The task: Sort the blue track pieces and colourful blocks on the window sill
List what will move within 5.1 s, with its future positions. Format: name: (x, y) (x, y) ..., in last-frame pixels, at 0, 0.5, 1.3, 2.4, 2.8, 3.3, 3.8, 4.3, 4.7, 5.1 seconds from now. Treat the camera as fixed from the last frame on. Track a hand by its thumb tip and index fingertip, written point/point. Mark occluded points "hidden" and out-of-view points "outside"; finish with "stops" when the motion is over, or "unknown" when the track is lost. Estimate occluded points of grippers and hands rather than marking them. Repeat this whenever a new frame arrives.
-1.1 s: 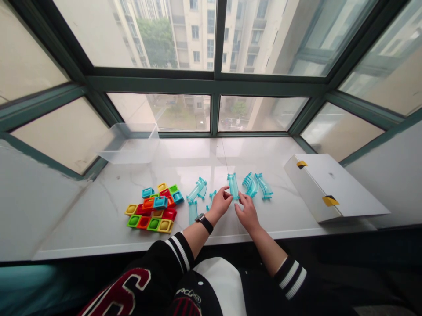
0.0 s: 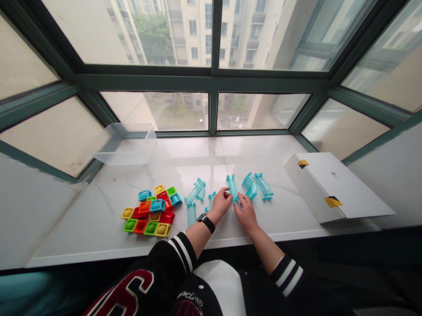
straight translucent blue track piece: (191, 215) (191, 215) (191, 215) (191, 215) (191, 215) (191, 220) (198, 214) (213, 207) stops
left hand: (231, 196)/(231, 189) (231, 200)/(229, 190) (234, 209)/(228, 194) (227, 210)/(229, 199) (196, 225)/(193, 215) (191, 233)/(191, 220) (200, 221)/(197, 208) (216, 222)/(213, 204) (213, 220)/(216, 211) (216, 223)/(216, 214)
right hand: (236, 203)/(236, 192) (236, 206)/(239, 193) (237, 209)/(238, 196) (239, 210)/(240, 200) (243, 212)/(244, 208) (241, 215)/(242, 212) (220, 224)/(219, 216) (218, 224)/(214, 214) (219, 226)/(216, 210) (221, 226)/(216, 212)

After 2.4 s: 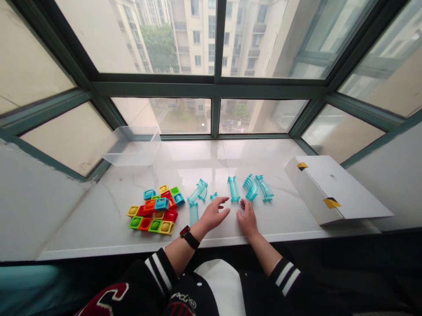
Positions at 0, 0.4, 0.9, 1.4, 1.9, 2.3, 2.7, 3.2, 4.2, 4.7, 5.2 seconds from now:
straight translucent blue track piece: (193, 213) (193, 213) (193, 219) (200, 213) (214, 206) (219, 206) (217, 207) (212, 206) (239, 184) (236, 185) (233, 186)
left hand: (229, 209)/(230, 199) (198, 224)/(196, 214) (194, 231)/(193, 219) (202, 219)/(199, 207) (217, 220)/(215, 202) (215, 218)/(217, 210) (217, 222)/(217, 213) (215, 216)/(214, 210) (237, 198)/(238, 189) (236, 203)/(237, 193) (233, 203)/(235, 193)
right hand: (240, 210)/(240, 200) (244, 212)/(245, 209) (242, 215)/(243, 212) (222, 222)/(220, 215) (219, 222)/(216, 212) (220, 224)/(218, 209) (222, 225)/(217, 211) (222, 222)/(218, 217) (244, 199)/(241, 194) (244, 197)/(239, 191) (241, 197)/(237, 191)

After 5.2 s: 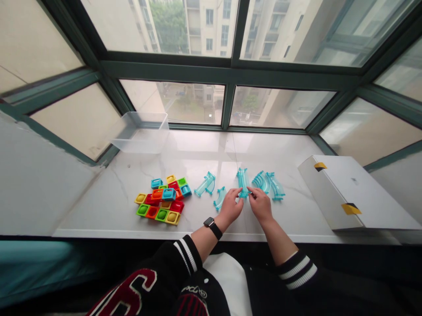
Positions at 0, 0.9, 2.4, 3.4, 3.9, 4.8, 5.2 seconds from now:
curved translucent blue track piece: (220, 198) (220, 198) (220, 198) (220, 198) (222, 207) (227, 208) (221, 212)
curved translucent blue track piece: (211, 183) (211, 183) (211, 183) (213, 189) (209, 198) (199, 197) (204, 200)
straight translucent blue track piece: (202, 186) (202, 186) (202, 186) (207, 191) (203, 201) (210, 209) (210, 209)
left hand: (241, 199)/(244, 189) (240, 200)/(244, 190) (240, 201)/(242, 191) (211, 204)/(213, 193) (206, 216)/(209, 202) (198, 204)/(199, 198) (203, 207)/(203, 203)
right hand: (251, 193)/(246, 187) (251, 194)/(245, 188) (250, 198)/(249, 189) (229, 215)/(225, 202) (231, 218)/(225, 207) (231, 216)/(231, 203) (226, 221)/(224, 208)

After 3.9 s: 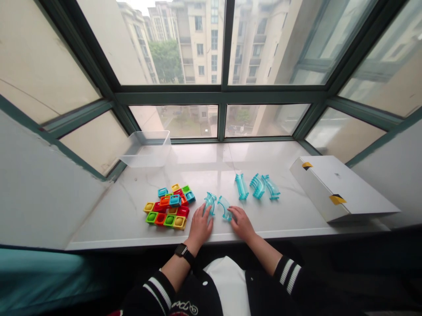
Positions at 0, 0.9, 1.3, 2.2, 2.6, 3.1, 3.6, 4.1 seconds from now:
curved translucent blue track piece: (225, 207) (228, 208) (223, 212) (223, 212) (226, 209) (241, 199) (270, 186) (265, 181)
curved translucent blue track piece: (212, 203) (203, 201) (207, 204) (205, 208) (204, 205) (213, 208) (212, 206) (212, 204)
straight translucent blue track piece: (207, 205) (217, 210) stops
left hand: (211, 219)/(213, 206) (202, 207)/(203, 202) (207, 209)/(207, 207) (200, 209)/(201, 208) (202, 211)/(204, 207) (207, 220)/(214, 213) (210, 218)/(214, 213) (211, 217)/(213, 210)
right hand: (234, 219)/(227, 210) (234, 217)/(232, 205) (229, 222)/(226, 210) (228, 222)/(225, 212) (234, 214)/(229, 211) (253, 203)/(242, 203) (277, 196)/(272, 189) (265, 185)/(269, 178)

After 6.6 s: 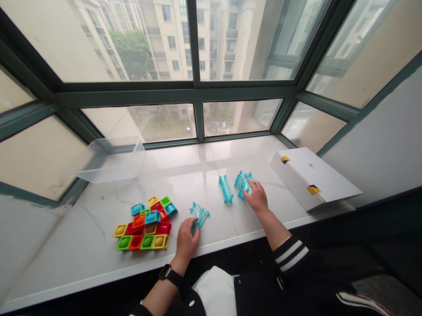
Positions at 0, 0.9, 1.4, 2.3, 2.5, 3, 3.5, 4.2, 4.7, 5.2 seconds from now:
curved translucent blue track piece: (196, 212) (196, 211) (200, 216) (212, 208) (214, 209) (221, 204) (254, 182) (248, 178) stops
right hand: (245, 189)/(246, 180) (232, 207)/(226, 203) (209, 230)/(200, 221) (217, 221)/(216, 217) (221, 222)/(218, 219) (230, 217)/(227, 214) (255, 195)/(255, 192) (250, 187)/(248, 185) stops

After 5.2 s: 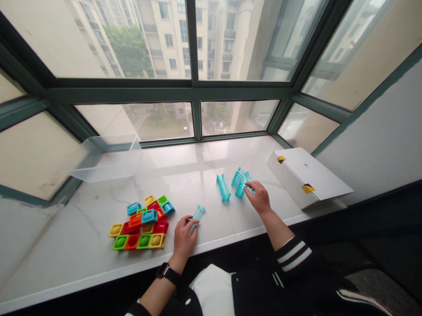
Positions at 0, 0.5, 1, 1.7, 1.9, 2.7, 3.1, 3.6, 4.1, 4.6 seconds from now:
straight translucent blue track piece: (197, 216) (198, 216) (198, 216) (197, 216) (198, 216) (197, 216) (194, 215) (192, 211) (202, 208) (212, 205)
right hand: (246, 188)/(244, 185) (246, 188)/(244, 185) (246, 189)/(244, 185) (244, 191)/(252, 177) (244, 191)/(251, 177) (246, 193)/(252, 181) (235, 220)/(231, 214) (210, 236)/(204, 222) (210, 233)/(204, 225) (219, 225)/(214, 217)

